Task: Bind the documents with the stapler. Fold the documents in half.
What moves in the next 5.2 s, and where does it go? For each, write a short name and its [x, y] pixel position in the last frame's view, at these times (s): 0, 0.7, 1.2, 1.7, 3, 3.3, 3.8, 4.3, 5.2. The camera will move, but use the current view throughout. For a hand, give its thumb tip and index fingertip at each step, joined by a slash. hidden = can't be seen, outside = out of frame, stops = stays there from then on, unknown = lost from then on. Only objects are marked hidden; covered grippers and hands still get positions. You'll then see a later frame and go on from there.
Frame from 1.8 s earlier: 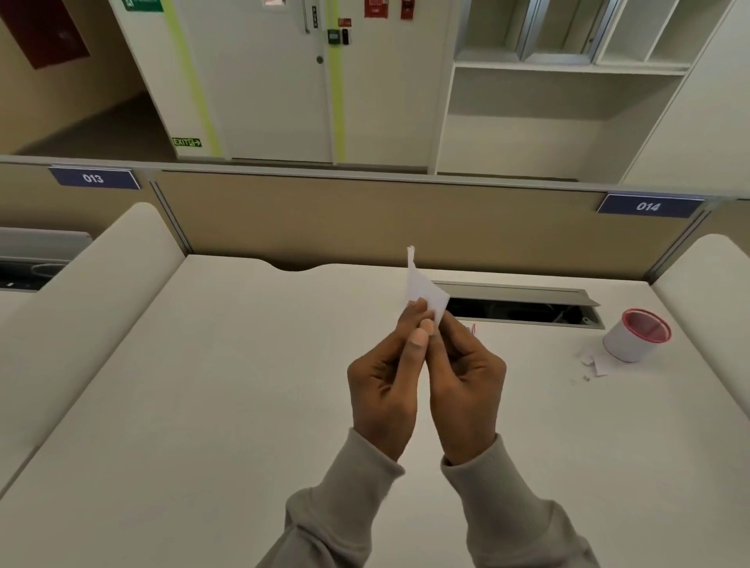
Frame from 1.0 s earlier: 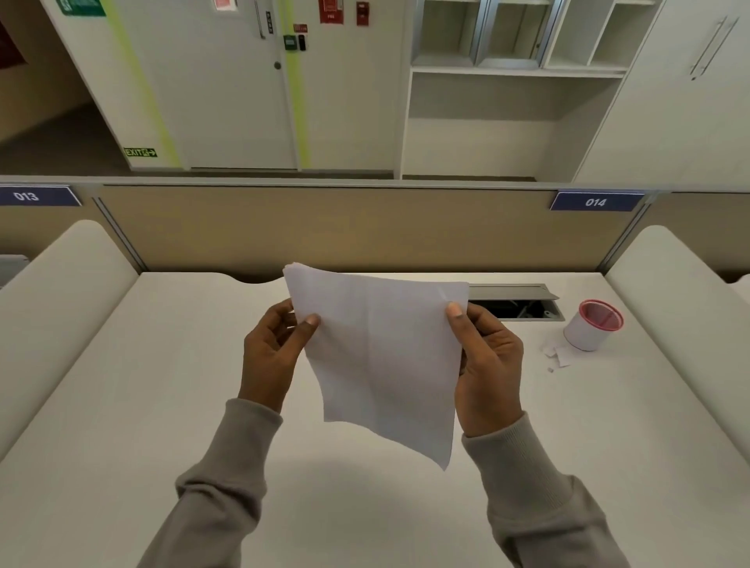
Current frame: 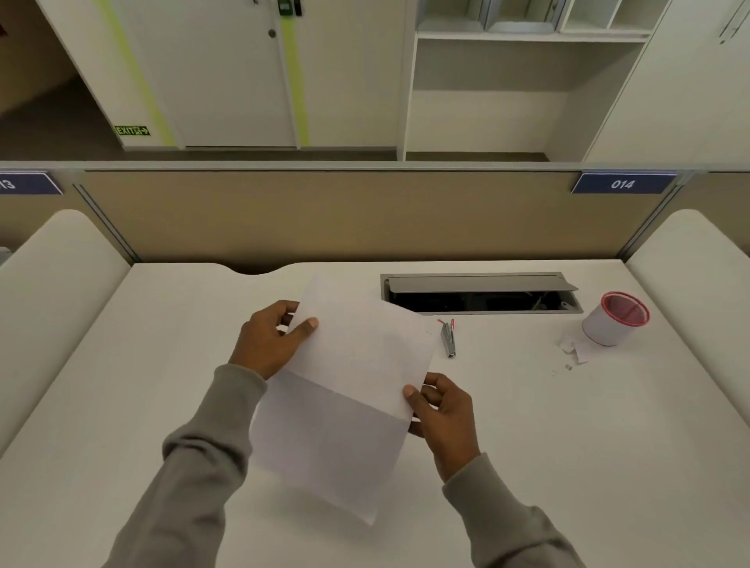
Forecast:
white paper sheets: [343, 395] [345, 432] [332, 425] [329, 423] [324, 430] stops
small silver and pink stapler: [449, 338] [449, 338] [449, 338] [447, 332] [436, 389] [438, 392] [435, 404] [428, 403] [427, 401]
left hand: [316, 317]/[304, 307] [321, 393]/[318, 370] [400, 411]/[387, 374] [410, 424]/[407, 396] [421, 392]/[423, 390] [419, 385]/[420, 383] [413, 412]/[408, 387] stops
right hand: [408, 388]/[408, 380] [392, 432]/[400, 449] [449, 345]/[466, 346] [442, 347]/[450, 355] [438, 409]/[434, 376] [436, 399]/[431, 390] [446, 406]/[434, 399] [450, 414]/[428, 403] [422, 405]/[419, 397]

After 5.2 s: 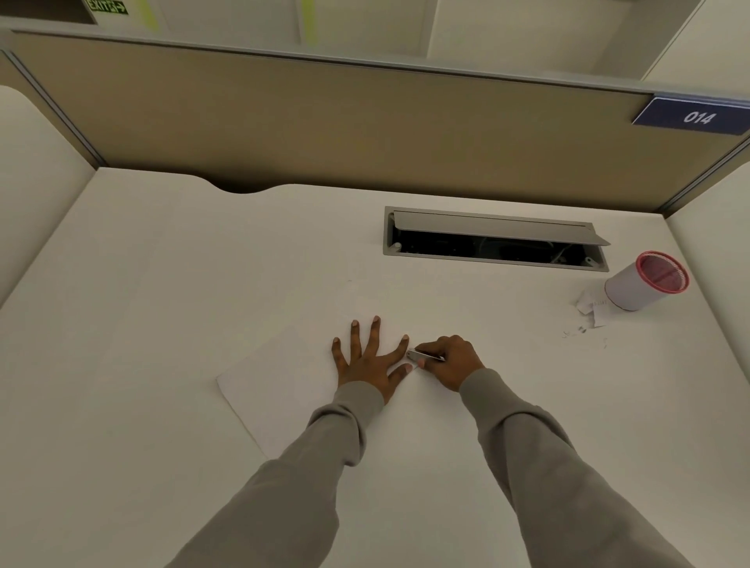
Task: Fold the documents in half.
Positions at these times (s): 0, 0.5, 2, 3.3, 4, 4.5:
right hand: [417, 357]/[415, 349] [432, 358]/[420, 351] [430, 355]/[413, 350] [429, 358]/[414, 350] [429, 354]/[418, 346] [423, 359]/[410, 354]

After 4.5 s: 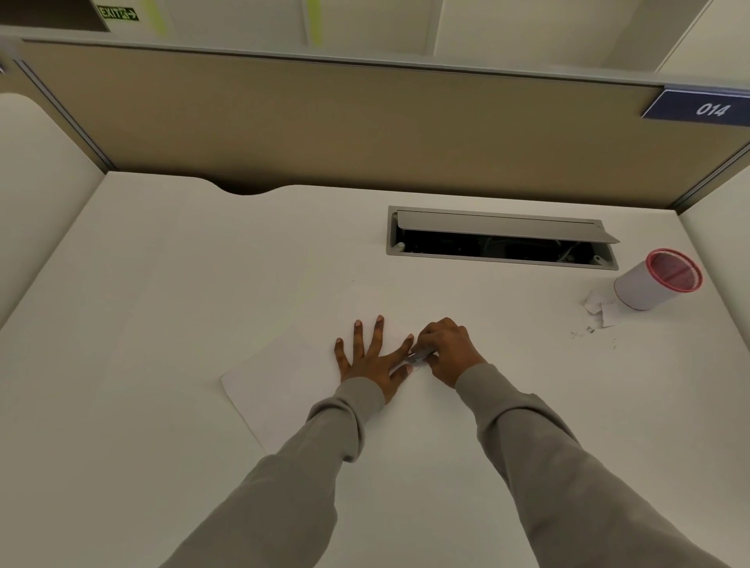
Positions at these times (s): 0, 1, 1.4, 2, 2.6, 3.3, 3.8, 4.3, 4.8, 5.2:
white paper sheets: [313, 375] [315, 370] [315, 372] [305, 390] [353, 428] [379, 443] [374, 445] stops
small silver and pink stapler: [422, 354] [442, 362] [441, 365] [432, 363] [422, 362] [412, 362] [396, 353] [392, 346] stops
left hand: [411, 362]/[408, 332] [414, 351]/[404, 328] [414, 346]/[404, 321] [401, 336]/[371, 323] [390, 345]/[386, 318] [389, 361]/[372, 328] [387, 376]/[379, 332] [391, 380]/[381, 333] stops
right hand: [426, 359]/[413, 354] [436, 367]/[435, 355] [437, 369]/[436, 357] [426, 367]/[425, 355] [417, 363]/[417, 352] [408, 362]/[408, 359] [398, 355]/[397, 355] [393, 344]/[392, 353] [397, 348]/[395, 349] [391, 340]/[391, 353]

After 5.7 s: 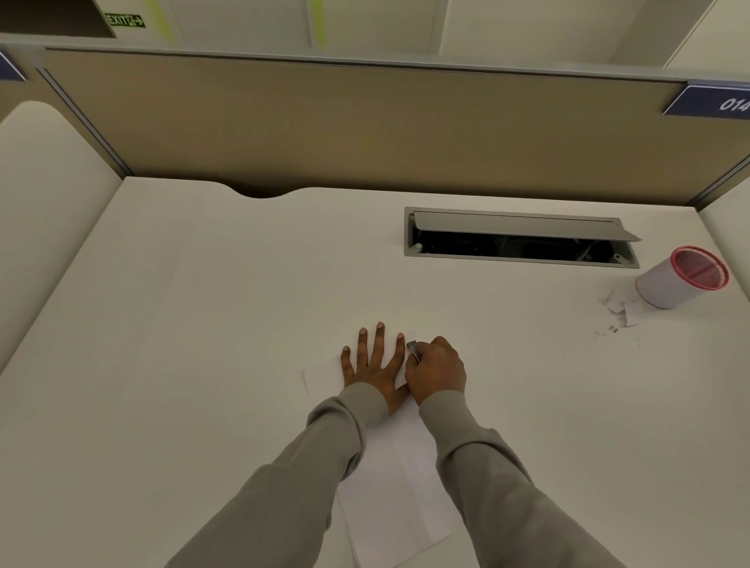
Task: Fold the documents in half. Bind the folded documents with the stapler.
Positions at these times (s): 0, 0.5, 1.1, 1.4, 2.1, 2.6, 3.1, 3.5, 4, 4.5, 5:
white paper sheets: [396, 446] [394, 447] [394, 448] [396, 449] [400, 444] [396, 438] [421, 424] [437, 397] [424, 445] [426, 465] [426, 505]
small silver and pink stapler: [415, 351] [419, 347] [413, 347] [416, 348] [429, 359] [434, 361] [470, 353] [495, 351] [506, 374] [528, 384] [504, 410]
left hand: [414, 380]/[399, 333] [416, 382]/[400, 335] [413, 382]/[398, 333] [417, 379]/[400, 334] [407, 356]/[384, 315] [403, 341]/[397, 338] [427, 323]/[431, 326] [444, 304]/[449, 303] [450, 332]/[456, 297] [429, 351]/[435, 321] [449, 367]/[446, 336]
right hand: [417, 350]/[415, 357] [417, 341]/[417, 359] [417, 346]/[415, 351] [414, 347]/[415, 359] [423, 357]/[428, 352] [424, 358]/[427, 352] [458, 346]/[468, 324] [479, 344]/[500, 313] [488, 356]/[509, 320] [495, 368]/[514, 322] [482, 401]/[509, 357]

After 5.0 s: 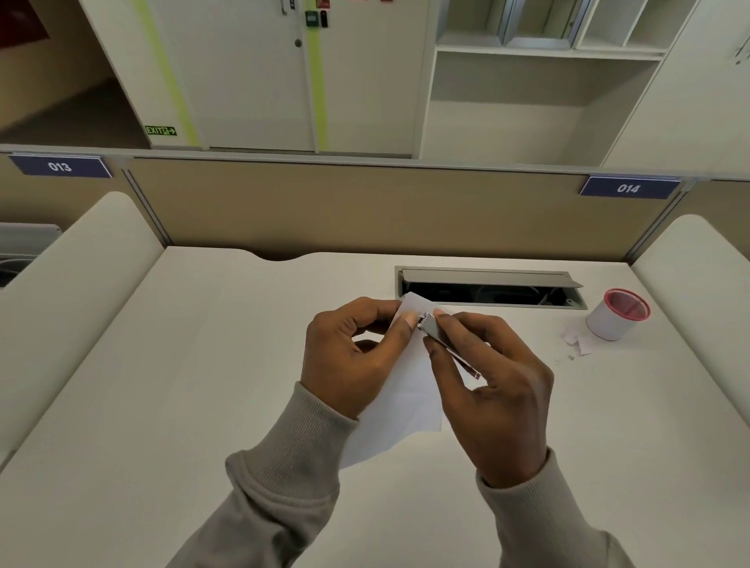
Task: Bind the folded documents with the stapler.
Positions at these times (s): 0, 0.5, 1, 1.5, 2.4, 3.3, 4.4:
white paper sheets: [405, 391] [410, 399] [410, 403] [407, 405] [400, 409] [406, 419] [406, 429]
small silver and pink stapler: [446, 342] [453, 344] [465, 335] [460, 340] [483, 321] [491, 342] [489, 344]
left hand: [413, 312]/[411, 299] [413, 324]/[412, 305] [411, 318]/[417, 313] [424, 317]/[419, 311] [432, 318]/[432, 324] [449, 328]/[451, 336] [462, 330]/[456, 341]
right hand: [435, 338]/[447, 312] [433, 339]/[440, 310] [443, 331]/[451, 308] [443, 338]/[453, 308] [485, 318]/[476, 299] [487, 349]/[476, 323] [486, 352]/[468, 336]

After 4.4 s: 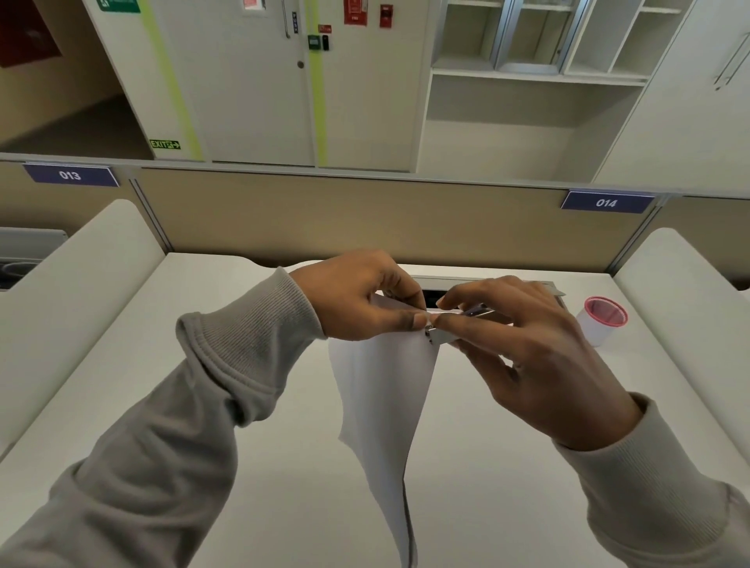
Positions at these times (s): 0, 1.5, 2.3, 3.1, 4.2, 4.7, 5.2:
white paper sheets: [381, 402] [372, 394] [370, 374] [360, 369] [414, 370] [418, 366] [412, 374]
small silver and pink stapler: [455, 328] [447, 321] [439, 307] [446, 283] [445, 289] [450, 292] [449, 301]
left hand: [431, 315]/[428, 326] [428, 307]/[427, 319] [422, 295]/[422, 307] [406, 280]/[403, 293] [415, 291]/[412, 291] [412, 295]/[413, 296] [412, 297]/[421, 293]
right hand: [452, 335]/[437, 321] [447, 326]/[428, 312] [444, 311]/[429, 298] [440, 299]/[440, 277] [425, 303]/[431, 286] [425, 304]/[438, 284] [421, 304]/[438, 278]

